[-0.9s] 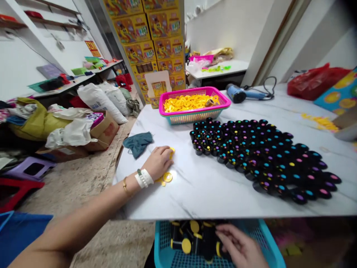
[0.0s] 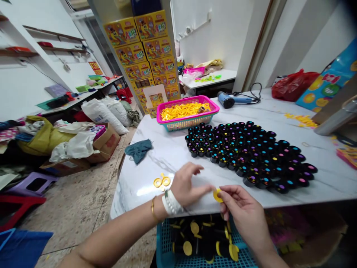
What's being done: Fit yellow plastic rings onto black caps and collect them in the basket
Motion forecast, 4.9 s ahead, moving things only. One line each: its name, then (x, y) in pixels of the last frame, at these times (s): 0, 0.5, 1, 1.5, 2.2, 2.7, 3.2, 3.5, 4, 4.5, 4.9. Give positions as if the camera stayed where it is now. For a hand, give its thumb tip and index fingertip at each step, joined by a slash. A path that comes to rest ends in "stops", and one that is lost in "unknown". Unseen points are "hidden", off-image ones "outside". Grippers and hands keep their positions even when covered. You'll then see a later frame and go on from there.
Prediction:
yellow plastic ring: (218, 195) (217, 197) (191, 189) (193, 189) (198, 190) (195, 185) (198, 194) (199, 195) (203, 202) hidden hidden
black cap with purple center: hidden (193, 169) (193, 191) (195, 191) (199, 190) (198, 188) (200, 194) (203, 195) (205, 204) hidden hidden
yellow plastic ring: (166, 181) (166, 181) (166, 181) (166, 181) (166, 181) (166, 181) (166, 181) (166, 181) (166, 181) (166, 181) (193, 188)
left hand: (214, 186)/(204, 170) (198, 170)/(192, 164) (202, 195)/(198, 187) (196, 187)/(198, 190) (201, 196)/(204, 189) (202, 189)/(202, 184) (197, 188)/(200, 188) (210, 204)/(205, 191) (205, 210)/(200, 197) (170, 192)/(170, 190) (193, 189)/(190, 187)
right hand: (218, 192)/(218, 191) (218, 198)/(217, 190) (192, 185)/(196, 185) (193, 183)/(198, 186) (198, 182)/(205, 185) (198, 183)/(203, 185) (198, 183)/(205, 183) (199, 177)/(207, 186) (204, 195)/(206, 196) (200, 189)/(201, 192) (205, 189)/(205, 189)

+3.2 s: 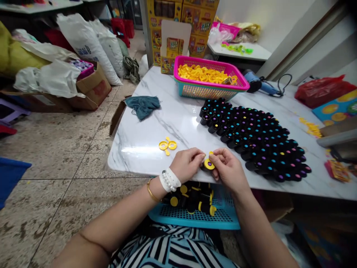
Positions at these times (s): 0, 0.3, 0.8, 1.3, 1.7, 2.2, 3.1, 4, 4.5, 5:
yellow plastic ring: (209, 164) (211, 165) (213, 172) hidden hidden hidden hidden hidden hidden hidden
black cap with purple center: (207, 165) (210, 166) (209, 173) hidden hidden hidden hidden hidden hidden hidden
yellow plastic ring: (172, 145) (172, 145) (172, 145) (172, 145) (199, 157) (221, 161) (215, 161) (208, 153) stops
left hand: (207, 158)/(207, 159) (216, 175)/(212, 163) (208, 178)/(205, 167) (176, 156)/(175, 154) (199, 158)/(195, 156) (221, 170)/(217, 163) (203, 158)/(203, 151) (209, 153)/(205, 154) (210, 159)/(208, 156) (208, 160)/(207, 158)
right hand: (210, 154)/(214, 156) (215, 149)/(217, 159) (213, 166)/(212, 167) (213, 160)/(212, 163) (215, 161)/(214, 161) (219, 160)/(218, 162) (219, 158)/(215, 156) (209, 148)/(209, 153) (213, 148)/(204, 148) (205, 151)/(209, 151)

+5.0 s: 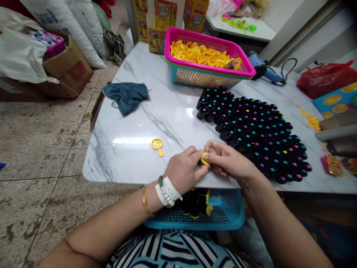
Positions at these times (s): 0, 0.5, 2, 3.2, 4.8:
yellow plastic ring: (205, 158) (213, 193) hidden hidden hidden
black cap with yellow center: (202, 160) (206, 192) hidden hidden hidden
yellow plastic ring: (157, 144) (157, 144) (197, 167) (180, 162) (181, 159)
black cap with colored center: hidden hidden (187, 133) (177, 162) (176, 163)
left hand: (206, 167)/(204, 163) (178, 166)/(177, 148) (188, 138)/(186, 132) (182, 169)/(181, 166) (186, 166)/(179, 160)
right hand: (203, 158)/(207, 156) (212, 193)/(208, 185) (197, 190)/(197, 174) (179, 159)/(185, 159) (184, 152)/(180, 159)

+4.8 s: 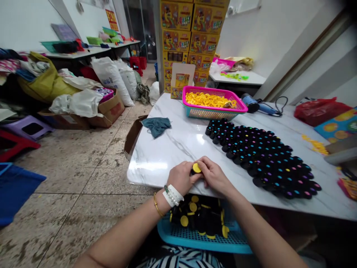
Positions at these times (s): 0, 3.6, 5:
bunch of yellow plastic rings: hidden (192, 105) (182, 133)
right hand: (199, 161)/(196, 167) (191, 83)/(192, 86) (189, 167)/(188, 164)

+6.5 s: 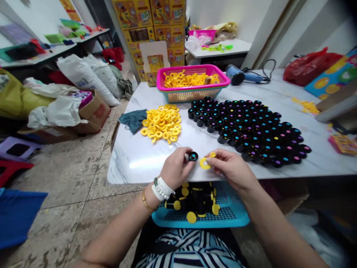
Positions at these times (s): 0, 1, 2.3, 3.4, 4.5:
yellow plastic ring: (205, 162) (196, 159) (198, 158) (203, 187) hidden
black cap with blue center: (193, 156) (193, 161) (195, 160) (203, 191) hidden
left hand: (192, 163)/(193, 154) (199, 165)/(197, 159) (201, 164)/(199, 158) (178, 151)/(176, 147) (227, 142)/(219, 134)
right hand: (206, 160)/(207, 160) (195, 153)/(201, 157) (200, 155)/(197, 155) (197, 190)/(200, 188) (225, 161)/(225, 159)

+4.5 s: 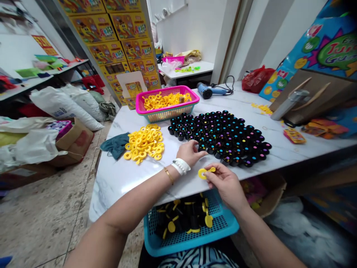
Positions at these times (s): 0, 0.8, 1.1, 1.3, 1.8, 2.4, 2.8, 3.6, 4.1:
yellow plastic ring: (203, 173) (186, 175) (187, 176) (186, 176) (185, 177) (186, 174) (186, 176) (187, 212) hidden
black cap with blue center: (196, 147) (183, 177) (186, 179) (185, 178) (184, 180) (183, 177) (182, 179) (188, 216) hidden
yellow plastic ring: hidden hidden hidden hidden hidden hidden hidden (160, 157) (169, 167)
left hand: (206, 153)/(199, 146) (189, 181)/(186, 180) (186, 171)/(185, 179) (185, 174)/(185, 177) (189, 182)/(188, 177) (193, 181)/(189, 177) (190, 182)/(185, 182) (160, 166)/(159, 163) (166, 165)/(167, 166)
right hand: (205, 172)/(205, 169) (183, 171)/(185, 170) (183, 170)/(189, 173) (183, 171)/(189, 174) (183, 174)/(188, 174) (181, 177)/(186, 173) (186, 182)/(181, 174) (193, 223)/(188, 208) (184, 167)/(181, 160)

